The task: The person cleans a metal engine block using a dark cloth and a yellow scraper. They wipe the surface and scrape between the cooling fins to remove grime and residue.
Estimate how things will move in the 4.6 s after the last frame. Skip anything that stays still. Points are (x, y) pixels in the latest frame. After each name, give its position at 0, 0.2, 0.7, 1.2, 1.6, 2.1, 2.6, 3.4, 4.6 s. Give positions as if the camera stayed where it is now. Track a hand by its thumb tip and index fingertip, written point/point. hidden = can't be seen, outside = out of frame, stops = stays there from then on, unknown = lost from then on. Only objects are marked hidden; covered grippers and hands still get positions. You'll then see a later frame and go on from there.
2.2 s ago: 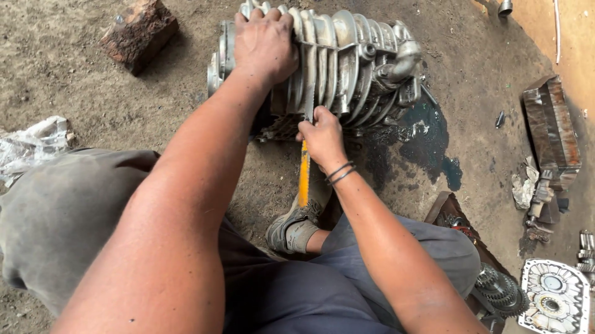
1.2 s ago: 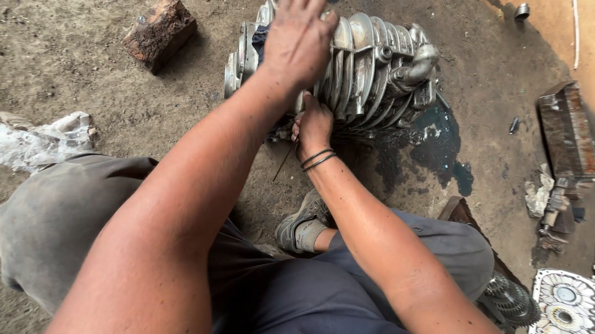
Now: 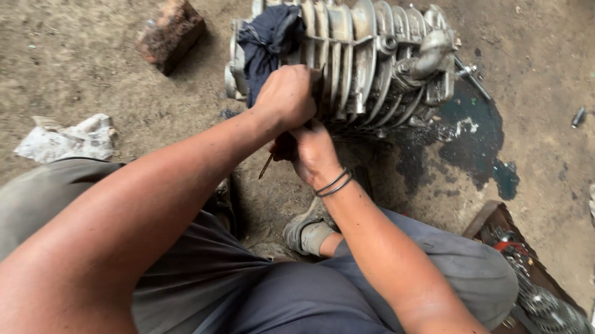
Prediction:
yellow-handled scraper: (287, 135) (286, 147) (286, 133) (284, 128) (286, 130) (287, 141) (287, 143) (292, 156) hidden
left hand: (303, 99)/(315, 81) (301, 112)/(316, 95) (294, 102)/(315, 78) (301, 92)/(318, 68) (298, 99)/(319, 75) (308, 108)/(323, 93) (301, 109)/(321, 88) (296, 122)/(317, 85) (302, 135)/(310, 90)
right hand: (288, 123)/(279, 128) (287, 133)/(281, 131) (288, 119)/(285, 119) (288, 116)/(283, 120) (290, 118)/(284, 119) (290, 128)/(282, 131) (292, 126)/(282, 129) (299, 140)/(289, 138) (297, 151)/(293, 146)

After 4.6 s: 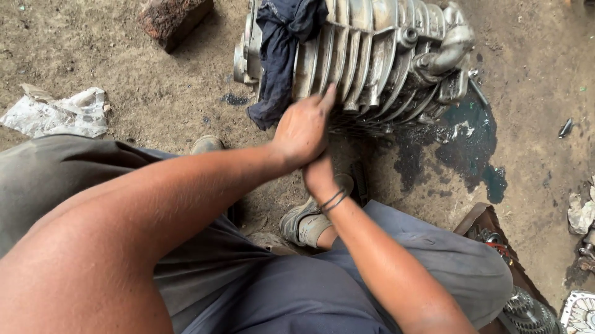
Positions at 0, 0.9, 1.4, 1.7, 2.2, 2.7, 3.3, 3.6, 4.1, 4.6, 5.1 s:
yellow-handled scraper: hidden (304, 152) (306, 139) (304, 142) (304, 141) (300, 144) (297, 141) (303, 140) (297, 133) (302, 128) (304, 119)
left hand: (314, 127)/(327, 82) (319, 122)/(333, 82) (316, 109)/(330, 69) (316, 115)/(334, 74) (317, 111)/(337, 73) (317, 118)/(339, 76) (317, 108)/(332, 80) (320, 108)/(333, 70) (311, 102)/(332, 71) (324, 93)/(332, 80) (322, 85)/(331, 75)
right hand: (303, 143)/(300, 138) (306, 141)/(300, 135) (309, 133)/(299, 133) (308, 135)/(297, 137) (310, 128)/(304, 123) (305, 130)/(300, 122) (301, 133)/(293, 129) (310, 127)/(300, 122) (303, 120)/(290, 123) (311, 115)/(297, 115) (308, 109)/(296, 111)

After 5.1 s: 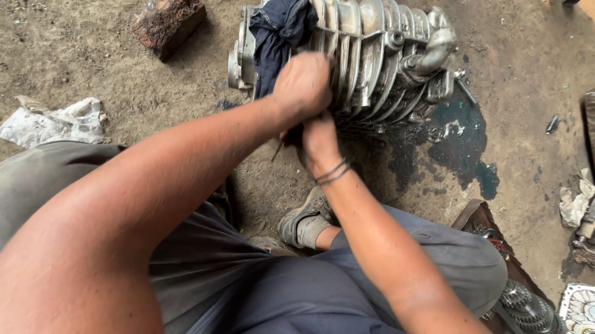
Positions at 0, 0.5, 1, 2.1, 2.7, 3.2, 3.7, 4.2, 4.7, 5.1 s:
yellow-handled scraper: (298, 119) (300, 123) (299, 112) (301, 118) (296, 119) (314, 126) (310, 125) (295, 125) (296, 108) (340, 53)
dark blue cloth: (277, 39) (277, 39) (277, 39) (277, 39) (277, 39) (277, 39) (271, 65) (264, 47) (266, 38) (263, 55)
left hand: (314, 85)/(323, 74) (309, 88)/(324, 74) (313, 78)/(332, 52) (315, 79)/(329, 68) (312, 76)/(328, 54) (324, 74)/(325, 65) (291, 25)/outside (263, 39)/outside (263, 38)/outside (255, 35)/(253, 24)
right hand: (301, 109)/(289, 112) (303, 111)/(293, 113) (306, 107)/(299, 102) (306, 107)/(297, 107) (303, 115)/(294, 112) (315, 114)/(307, 109) (303, 119)/(303, 117) (287, 120)/(284, 119) (287, 115)/(284, 118) (336, 71)/(341, 54)

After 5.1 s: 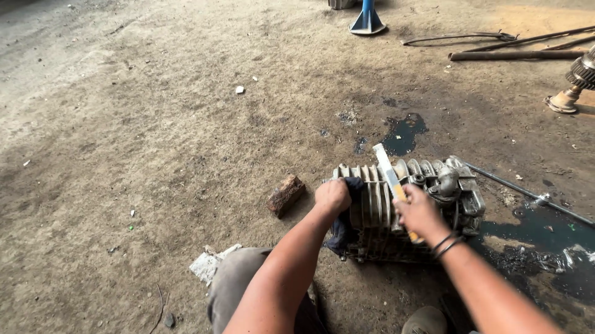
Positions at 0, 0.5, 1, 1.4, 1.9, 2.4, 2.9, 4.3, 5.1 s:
yellow-handled scraper: (397, 191) (447, 185) (412, 193) (409, 200) (408, 200) (413, 207) (437, 185) (408, 154) (413, 155)
dark blue cloth: (348, 202) (385, 182) (375, 183) (375, 184) (375, 184) (376, 180) (343, 170) (348, 165) (349, 166)
left hand: (342, 193)/(341, 188) (388, 173)/(385, 168) (365, 198)/(368, 172) (368, 199)/(367, 172) (372, 200)/(368, 173) (372, 196)/(368, 168) (341, 170)/(334, 159) (346, 176)/(336, 158) (346, 178)/(337, 159)
right hand: (396, 202)/(399, 192) (457, 195)/(457, 187) (416, 205)/(415, 195) (413, 211)/(411, 200) (411, 215)/(411, 197) (424, 208)/(407, 208) (429, 189)/(430, 187) (406, 168)/(413, 179) (414, 174)/(418, 182)

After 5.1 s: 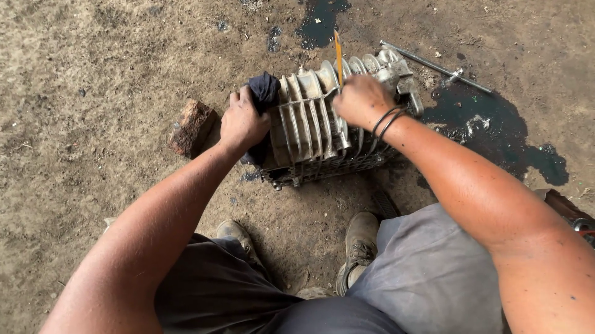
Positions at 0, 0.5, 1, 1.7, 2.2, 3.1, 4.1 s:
yellow-handled scraper: (340, 72) (339, 82) (334, 64) (338, 60) (335, 61) (330, 59) (337, 62)
dark blue cloth: (261, 102) (260, 97) (266, 95) (276, 91) stops
left hand: (262, 117)/(245, 92) (263, 117)/(244, 90) (259, 119)/(250, 95) (270, 112)/(263, 83) (273, 109)/(267, 84) (271, 118)/(267, 83) (270, 114)/(265, 79)
right hand: (343, 98)/(349, 107) (344, 97)/(340, 99) (338, 94)/(342, 99) (339, 83)/(349, 85) (341, 85)/(346, 86) (340, 85)/(351, 84) (346, 83)/(350, 88)

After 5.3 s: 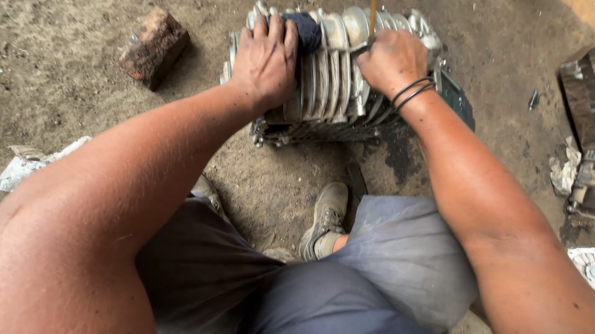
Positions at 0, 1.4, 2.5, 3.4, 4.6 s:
yellow-handled scraper: (372, 26) (363, 35) (384, 42) (399, 58) (379, 52)
right hand: (369, 57)/(375, 61) (365, 66)/(369, 65) (373, 73)/(379, 85) (366, 78)/(370, 98) (362, 75)/(371, 93)

